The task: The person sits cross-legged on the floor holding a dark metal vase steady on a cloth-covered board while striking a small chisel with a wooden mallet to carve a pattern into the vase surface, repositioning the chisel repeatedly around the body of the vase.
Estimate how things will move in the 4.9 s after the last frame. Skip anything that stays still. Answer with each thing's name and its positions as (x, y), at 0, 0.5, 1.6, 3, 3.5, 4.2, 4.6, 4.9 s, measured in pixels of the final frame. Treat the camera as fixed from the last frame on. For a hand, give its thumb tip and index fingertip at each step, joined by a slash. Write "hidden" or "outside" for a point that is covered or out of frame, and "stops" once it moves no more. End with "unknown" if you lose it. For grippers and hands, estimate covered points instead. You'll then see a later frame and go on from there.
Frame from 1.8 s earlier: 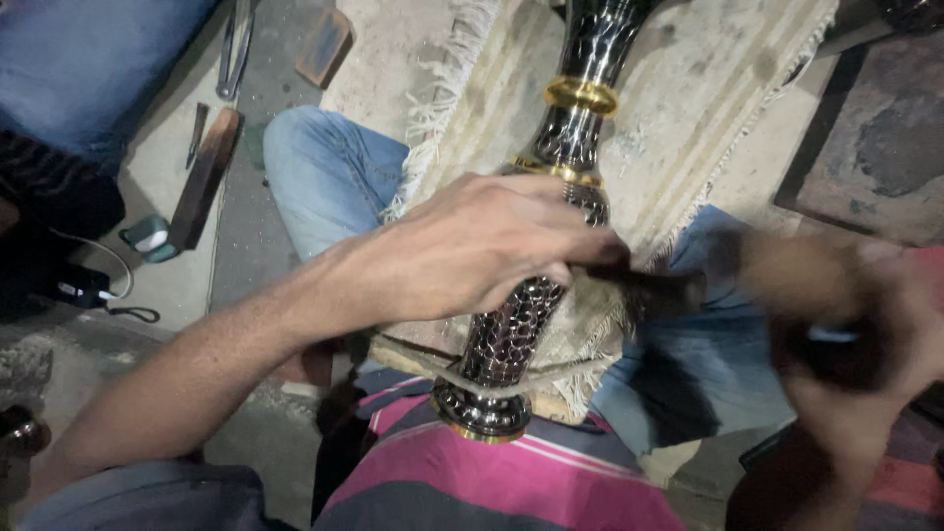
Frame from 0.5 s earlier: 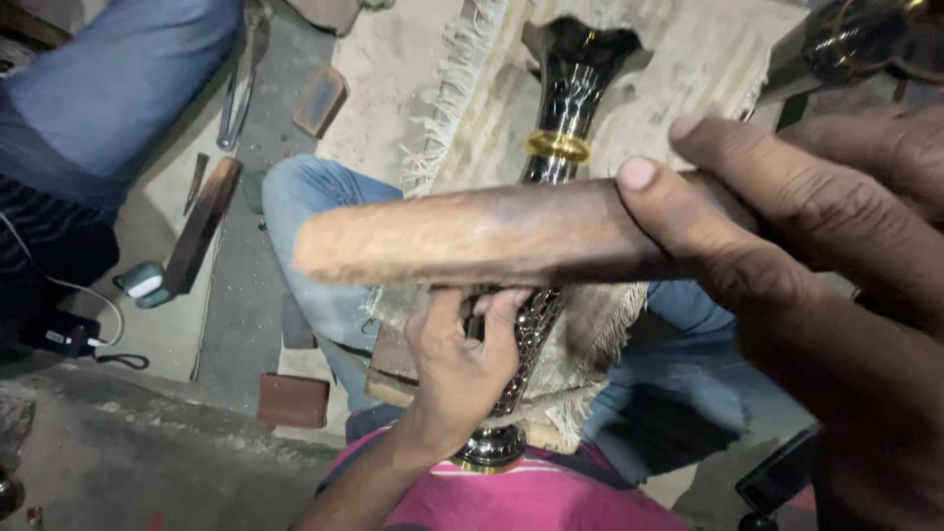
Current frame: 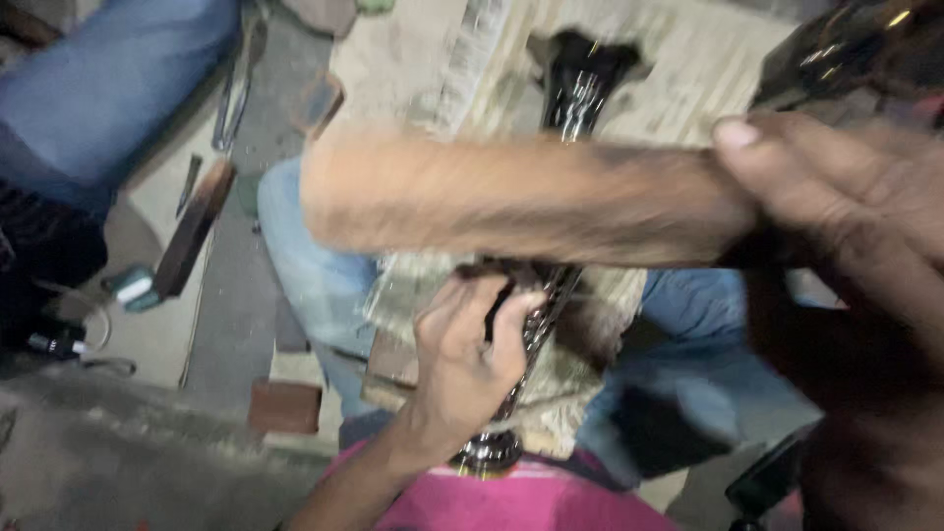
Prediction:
wooden mallet stick: (553, 204) (854, 162) (838, 385) (513, 219) (766, 211) (874, 300) (839, 320) (862, 311)
small metal chisel: (499, 273) (523, 237) (614, 316) (483, 276) (551, 245) (598, 281) (586, 255) (601, 274)
left hand: (520, 294)/(521, 283) (536, 278)/(530, 232) (546, 299)/(608, 285) (508, 288)/(499, 279) (539, 279)/(545, 228) (552, 302)/(593, 264) (556, 278)/(588, 236) (547, 292)/(587, 255)
right hand: (762, 285)/(677, 200) (769, 270)/(885, 211) (734, 348)/(805, 343) (671, 247)/(558, 157) (630, 271)/(720, 223) (797, 323)/(925, 299) (785, 332)/(883, 307) (794, 318)/(885, 284)

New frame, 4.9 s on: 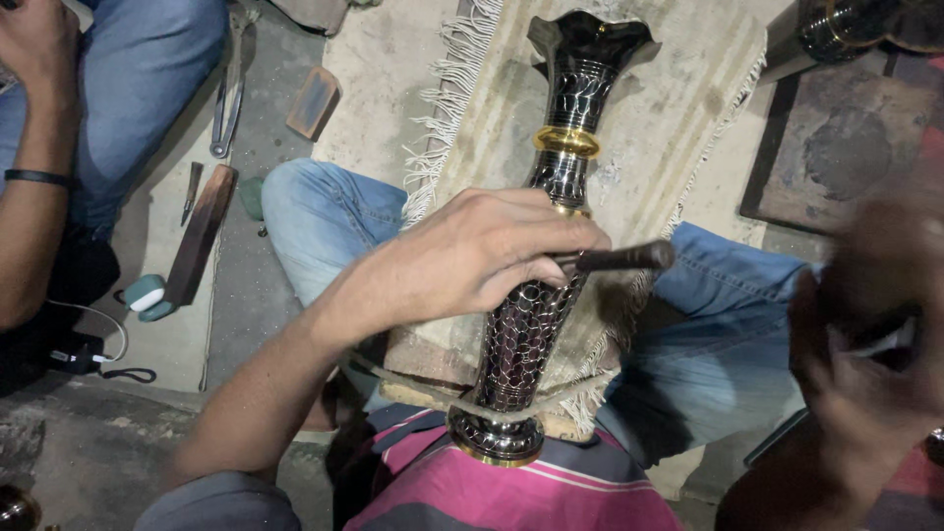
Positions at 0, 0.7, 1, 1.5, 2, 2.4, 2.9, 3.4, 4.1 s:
wooden mallet stick: (878, 280) (870, 172) (551, 141) (548, 132) (692, 117) (706, 214) (885, 233) (774, 354) (698, 291)
small metal chisel: (612, 260) (543, 237) (485, 232) (496, 231) (525, 229) (546, 243) (598, 276) (591, 322) (566, 317)
left hand: (559, 281)/(597, 241) (531, 265)/(532, 232) (514, 261)/(507, 248) (521, 260)/(511, 234) (532, 263)/(528, 229) (532, 271)/(541, 236) (549, 293)/(583, 260) (530, 298)/(589, 297) (545, 347)/(546, 326)
right hand: (808, 291)/(900, 252) (758, 241)/(791, 171) (667, 180)/(613, 71) (729, 119)/(668, 73) (779, 199)/(784, 100) (771, 251)/(779, 138) (789, 223)/(844, 170) (780, 280)/(816, 268) (581, 313)/(618, 287)

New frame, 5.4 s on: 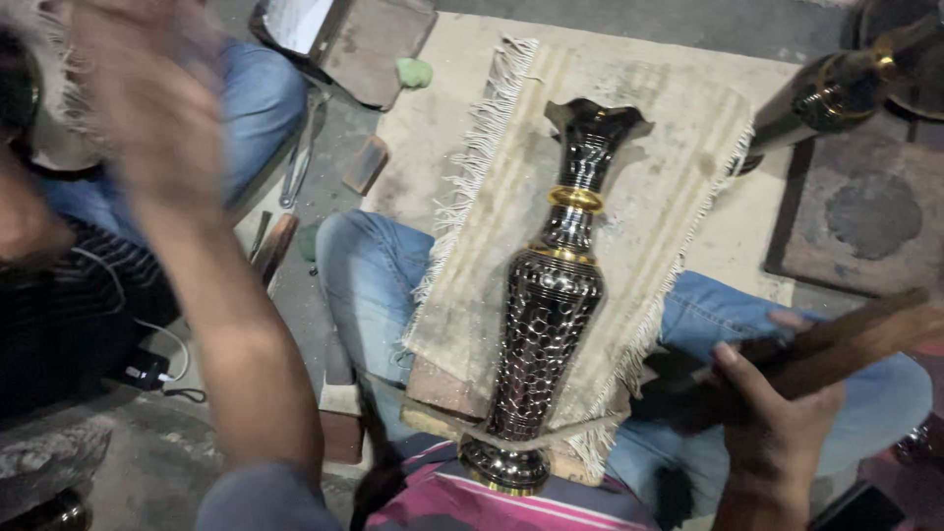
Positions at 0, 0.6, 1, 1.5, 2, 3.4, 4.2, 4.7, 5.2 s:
wooden mallet stick: (819, 354) (732, 265) (733, 270) (713, 245) (665, 204) (754, 307) (859, 377) (716, 269) (690, 246)
small metal chisel: hidden (539, 281) (537, 268) (535, 268) (541, 276) (616, 297) (637, 323) (598, 290) (592, 306)
right hand: (724, 357)/(772, 331) (617, 298)/(676, 229) (613, 300)/(665, 256) (722, 307)/(785, 243) (774, 283)/(764, 157) (761, 373)/(814, 319) (763, 351)/(845, 348) (767, 307)/(814, 236) (597, 314)/(639, 254)

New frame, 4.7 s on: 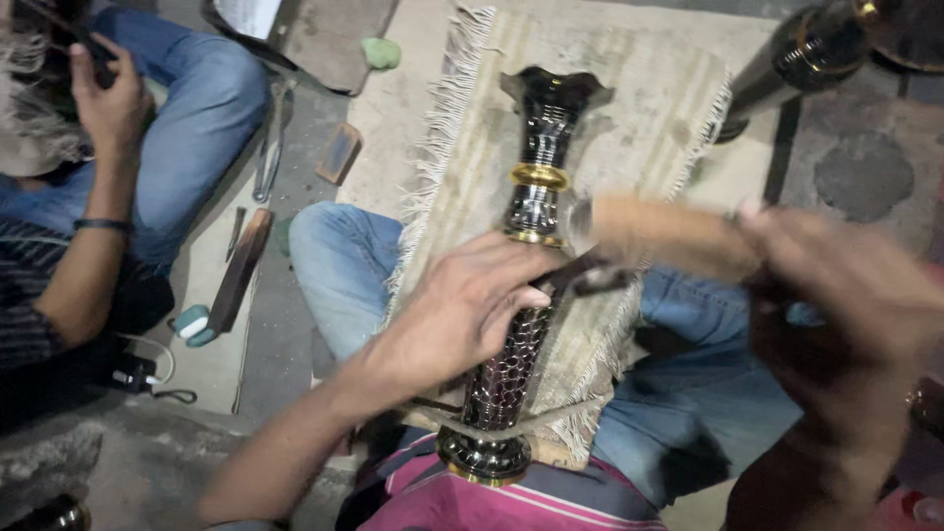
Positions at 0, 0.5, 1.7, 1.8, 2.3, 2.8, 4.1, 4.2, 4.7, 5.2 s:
wooden mallet stick: (693, 240) (661, 219) (844, 310) (830, 298) (712, 220) (703, 240) (513, 173) (538, 188) (685, 141) (695, 210)
small metal chisel: (572, 270) (569, 287) hidden hidden (571, 253) (476, 219) (500, 250) (509, 251) (558, 239) (589, 267)
left hand: (535, 296)/(561, 263) (536, 334)/(532, 301) outside (130, 158)/(135, 104) (541, 278)/(545, 257) (499, 244)/(486, 213) (514, 272)/(501, 251) (516, 272)/(507, 252) (536, 279)/(540, 238) (548, 294)/(567, 257)
right hand: (748, 278)/(791, 201) (569, 295)/(611, 229) (763, 311)/(804, 297) (742, 300)/(784, 281) (598, 266)/(644, 212) (594, 270)/(636, 234) (687, 202)/(591, 93) (703, 219)/(625, 110) (780, 259)/(739, 160) (724, 251)/(780, 167)

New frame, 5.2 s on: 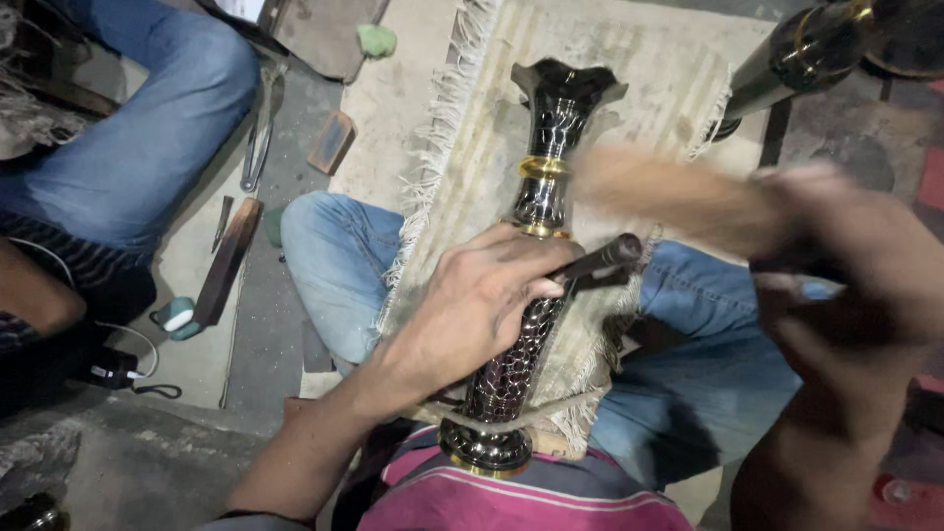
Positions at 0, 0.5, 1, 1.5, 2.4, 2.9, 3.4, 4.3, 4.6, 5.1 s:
wooden mallet stick: (701, 207) (786, 236) (857, 300) (648, 203) (502, 180) (422, 158) (606, 198) (869, 272) (684, 231) (480, 109)
small metal chisel: (593, 261) (606, 253) (616, 274) (573, 251) (482, 244) (480, 246) (536, 250) (602, 277) (574, 265) (504, 249)
left hand: (551, 288)/(572, 251) (566, 279)/(591, 235) (567, 285)/(604, 260) (532, 280)/(553, 246) (510, 267)/(491, 250) (513, 268)/(497, 254) (541, 273)/(539, 246) (558, 287)/(598, 260) (546, 287)/(568, 253) (512, 275)/(511, 259)
right hand: (727, 247)/(788, 165) (741, 288)/(822, 246) (783, 290)/(849, 268) (753, 238)/(767, 172) (694, 210)/(619, 137) (625, 186)/(514, 110) (735, 221)/(720, 134) (782, 284)/(835, 253) (715, 247)/(761, 184) (655, 216)/(563, 149)

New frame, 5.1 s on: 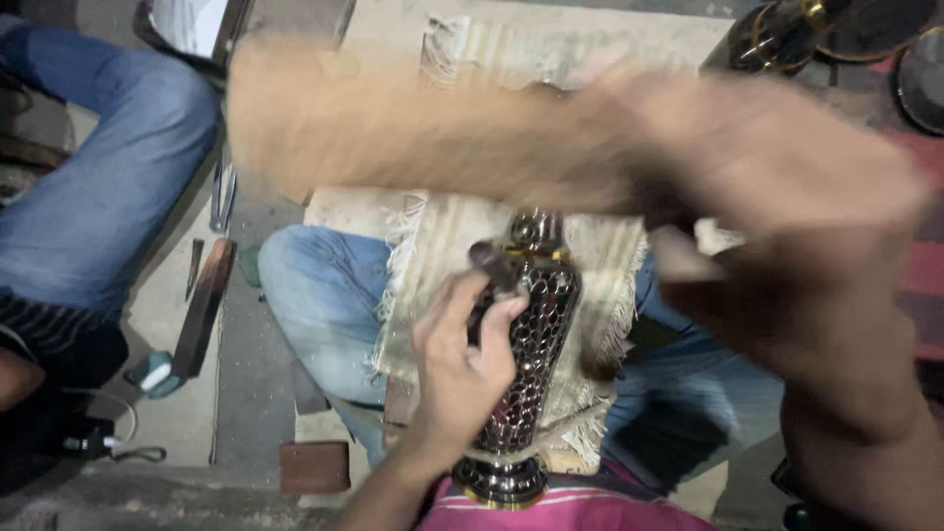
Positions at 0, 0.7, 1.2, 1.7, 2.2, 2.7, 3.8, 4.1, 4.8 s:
wooden mallet stick: (465, 136) (458, 205) (570, 148) (824, 179) (853, 249) (591, 176) (481, 235) (502, 225) (601, 234)
small metal chisel: (497, 268) (474, 269) (518, 251) (591, 271) (588, 284) (531, 251) (472, 287) (456, 282) (443, 148)
left hand: (508, 295)/(505, 278) (508, 287)/(489, 275) (527, 289)/(520, 256) (552, 297)/(574, 253) (545, 296)/(578, 265) (527, 290)/(529, 261) (512, 298)/(498, 292) (488, 285)/(471, 268) (484, 169)/(468, 144)
right hand: (652, 226)/(556, 170) (591, 184)/(517, 129) (723, 202)/(674, 115) (809, 272)/(853, 195) (800, 266)/(830, 202) (713, 183)/(654, 148) (555, 238)/(486, 161) (653, 246)/(587, 164) (563, 313)/(587, 243)

